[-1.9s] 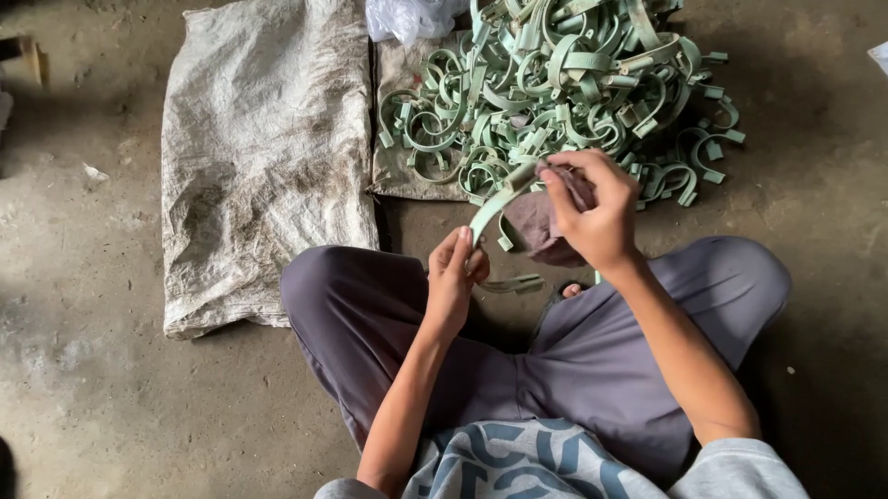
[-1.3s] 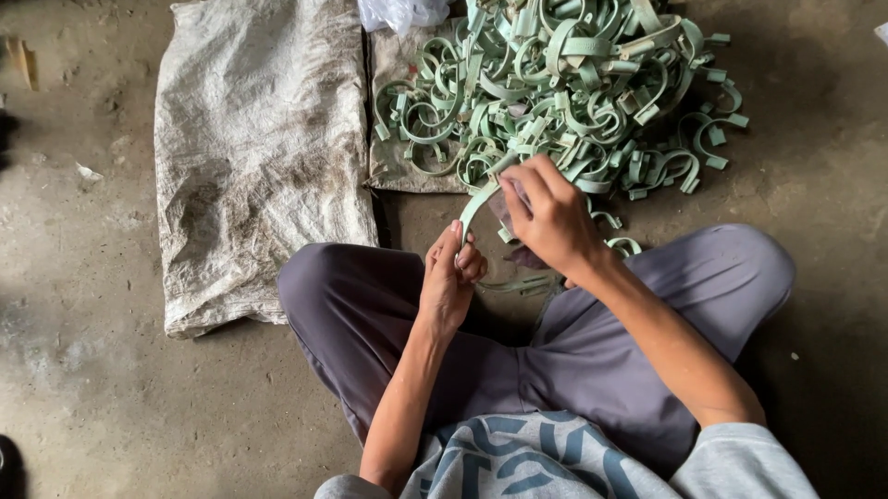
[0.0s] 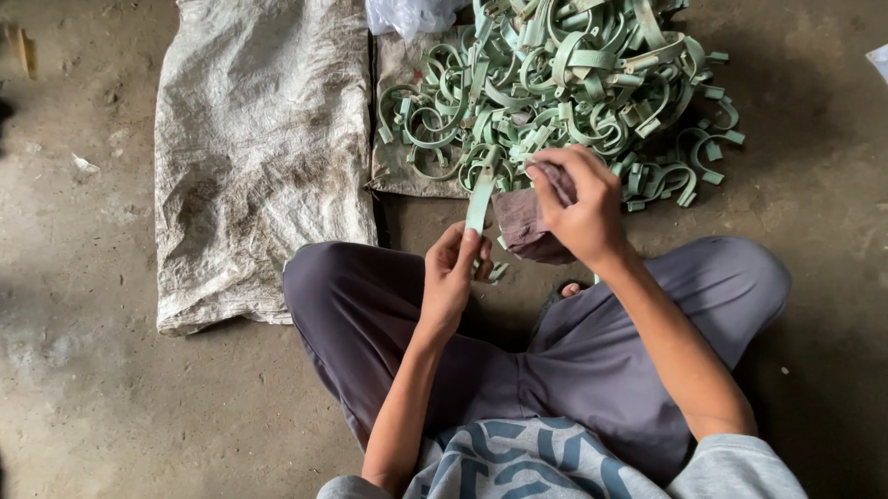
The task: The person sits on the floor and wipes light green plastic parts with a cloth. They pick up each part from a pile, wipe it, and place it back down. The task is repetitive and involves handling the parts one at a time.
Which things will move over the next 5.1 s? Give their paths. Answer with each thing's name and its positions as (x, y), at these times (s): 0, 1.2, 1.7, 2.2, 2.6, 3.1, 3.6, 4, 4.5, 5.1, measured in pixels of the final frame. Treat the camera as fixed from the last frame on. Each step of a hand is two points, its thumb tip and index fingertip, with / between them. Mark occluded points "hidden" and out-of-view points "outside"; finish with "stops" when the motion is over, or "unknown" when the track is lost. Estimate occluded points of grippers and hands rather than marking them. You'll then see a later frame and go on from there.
light green curved plastic clamp: (476, 215) (490, 228) (495, 232) (493, 239) (499, 237) (490, 222) (480, 225) (468, 251) (452, 286) (485, 308)
mauve wiping cloth: (534, 222) (540, 213) (523, 192) (519, 208) (528, 227) (516, 257) (505, 227) (506, 254) (544, 274) (510, 279)
left hand: (473, 226)/(492, 229) (487, 242)/(498, 240) (493, 246)/(501, 246) (495, 250)/(499, 249) (502, 252)/(501, 249) (476, 238)/(484, 215) (470, 236)/(454, 205) (387, 215)/(396, 199) (387, 212)/(410, 220) (440, 219)/(454, 232)
right hand: (531, 170)/(535, 164) (505, 188)/(502, 188) (506, 183)/(503, 178) (509, 180)/(508, 177) (508, 177)/(509, 171) (504, 217)/(497, 209) (505, 214)/(502, 213) (514, 248)/(514, 253) (557, 229)/(563, 234) (457, 244)/(455, 244)

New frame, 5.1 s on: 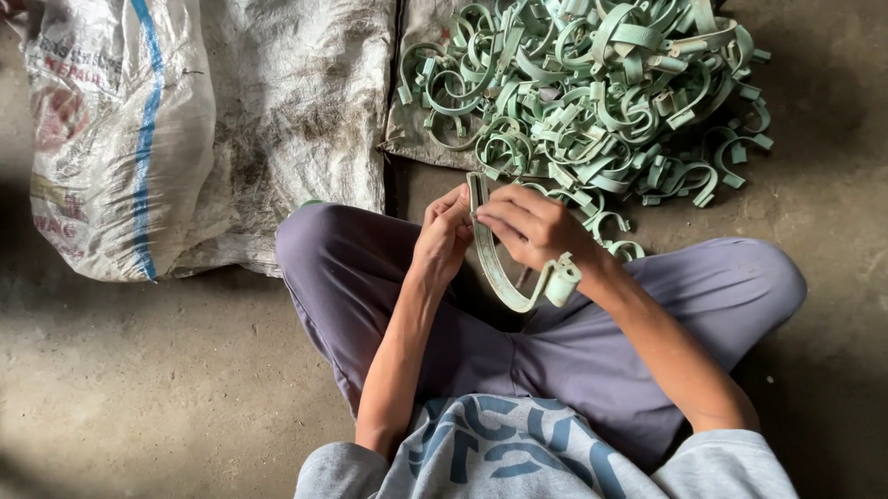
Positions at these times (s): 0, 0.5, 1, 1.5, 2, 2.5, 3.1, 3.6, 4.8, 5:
light green curved plastic clamp: (499, 284) (496, 293) (493, 302) (485, 276) (491, 140) (552, 154) (566, 166) (523, 140) (506, 154) (509, 151)
mauve wiping cloth: (534, 256) (523, 267) (518, 290) (517, 275) (574, 191) (560, 207) (589, 191) (587, 198) (537, 230) (533, 221)
left hand: (465, 187)/(476, 203) (464, 191)/(473, 207) (475, 191)/(482, 210) (461, 180)/(470, 191) (405, 149)/(407, 140) (513, 245)/(499, 187) (532, 235)/(531, 244) (516, 209)/(518, 228) (519, 219)/(524, 228) (505, 214)/(516, 223)
right hand: (484, 214)/(482, 214) (484, 234)/(482, 229) (477, 247)/(472, 245) (482, 275)/(479, 272) (578, 145)/(594, 104) (583, 121)/(570, 145) (583, 131)/(592, 166) (568, 157)/(589, 140) (517, 198)/(512, 194) (517, 198)/(510, 192)

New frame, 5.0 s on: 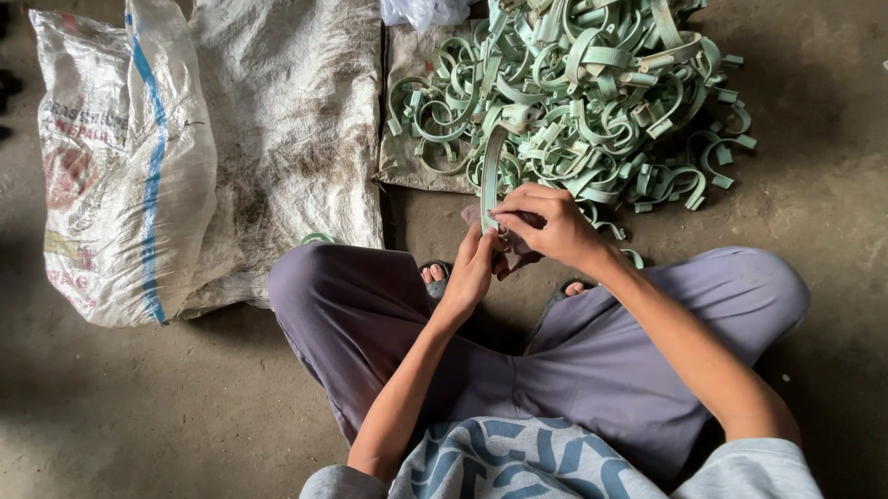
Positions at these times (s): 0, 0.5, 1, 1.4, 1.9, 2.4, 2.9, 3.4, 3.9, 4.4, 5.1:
light green curved plastic clamp: (490, 173) (506, 169) (509, 175) (504, 169) (514, 170) (508, 175) (506, 171) (504, 169) (501, 166) (506, 176) (499, 183)
mauve wiping cloth: (518, 237) (522, 251) (521, 240) (528, 195) (564, 202) (525, 242) (542, 183) (522, 229) (529, 215) (528, 221) (522, 239)
left hand: (491, 232)/(503, 240) (498, 237)/(507, 247) (496, 236)/(507, 250) (493, 233)/(504, 245) (499, 243)/(511, 251) (494, 238)/(510, 250) (493, 236)/(506, 250) (492, 236)/(507, 249) (488, 237)/(499, 249) (513, 256)/(485, 239) (499, 214)/(486, 214)
right hand: (499, 216)/(493, 212) (505, 227)/(496, 223) (506, 224)/(498, 222) (500, 216)/(492, 211) (516, 188)/(513, 186) (524, 183)/(522, 177) (513, 183)/(508, 172) (508, 202)/(494, 193) (510, 184)/(498, 176) (509, 185)/(504, 172) (507, 203)/(497, 192)

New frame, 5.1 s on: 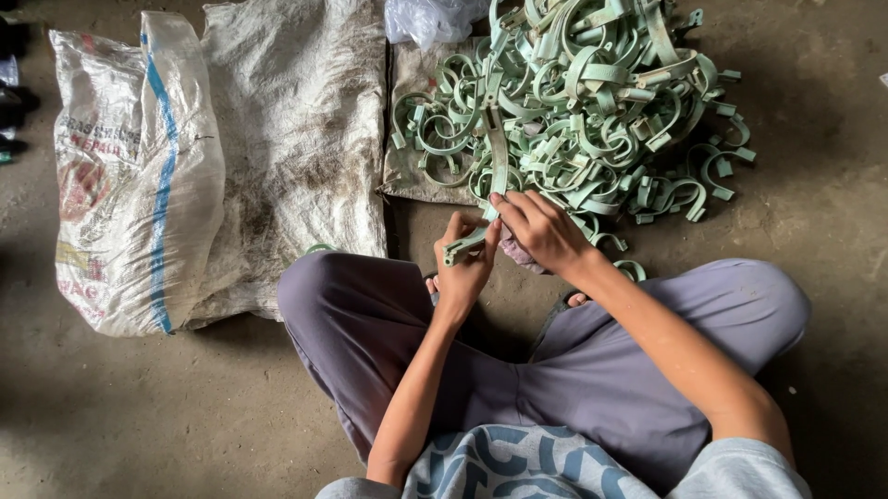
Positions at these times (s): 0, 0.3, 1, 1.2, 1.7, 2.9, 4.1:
mauve wiping cloth: (520, 248) (530, 262) (564, 215) (531, 252) (569, 206) (540, 212) (561, 200)
left hand: (497, 224)/(485, 224) (490, 223)/(482, 239) (492, 236)/(485, 249) (484, 228)/(480, 241) (491, 231)/(479, 248) (462, 221)/(473, 219) (510, 202)/(507, 216)
right hand: (505, 213)/(495, 203) (497, 220)/(493, 216) (517, 195)/(509, 190) (501, 217)/(498, 219) (514, 188)/(507, 179) (524, 175)/(518, 166) (540, 171)/(532, 165)

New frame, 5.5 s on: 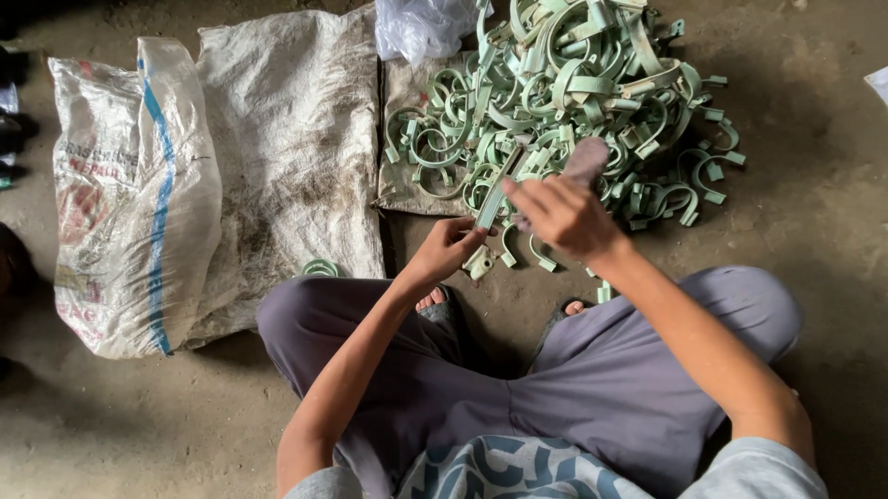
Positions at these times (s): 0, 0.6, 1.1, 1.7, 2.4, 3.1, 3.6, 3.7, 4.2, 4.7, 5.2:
mauve wiping cloth: (572, 177) (530, 229) (533, 240) (529, 254) (530, 253) (521, 243) (501, 267) (500, 266) (514, 235) (521, 228) (524, 238)
left hand: (484, 230)/(482, 247) (485, 231)/(487, 248) (483, 233)/(479, 251) (487, 235)/(490, 249) (483, 221)/(491, 240) (484, 231)/(500, 218) (479, 227)/(487, 224) (478, 222)/(479, 236) (487, 229)/(495, 235) (487, 226)/(503, 223) (487, 238)/(500, 223)
right hand: (519, 198)/(504, 185) (513, 194)/(499, 188) (513, 206)/(491, 196) (504, 211)/(481, 195) (504, 211)/(498, 200) (497, 205)/(497, 193) (474, 222)/(468, 218) (480, 216)/(475, 212) (503, 192)/(493, 191) (494, 193)/(499, 176) (512, 178)/(510, 175)

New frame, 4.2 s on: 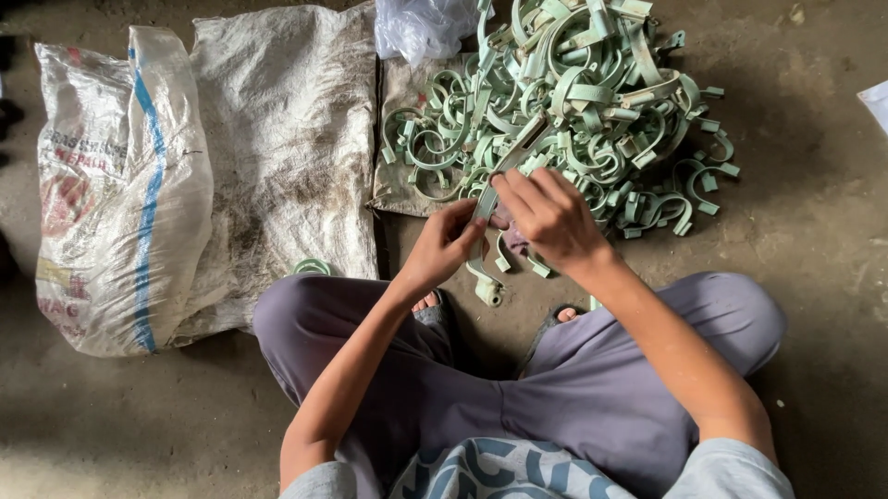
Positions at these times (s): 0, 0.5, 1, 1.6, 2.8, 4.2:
light green curved plastic clamp: (486, 205) (490, 199) (497, 201) (498, 199) (486, 239) (479, 206)
mauve wiping cloth: (516, 229) (525, 221) (526, 232) (528, 244) (532, 244) (586, 210)
left hand: (491, 221)/(498, 227) (491, 218)/(506, 216) (490, 231)/(502, 217) (486, 218)/(507, 216) (468, 241)/(473, 252) (507, 261)/(504, 269)
right hand: (507, 186)/(497, 184) (499, 186)/(504, 169) (516, 172)/(515, 168) (509, 181)/(503, 175) (516, 208)/(514, 210) (593, 152)/(578, 144)

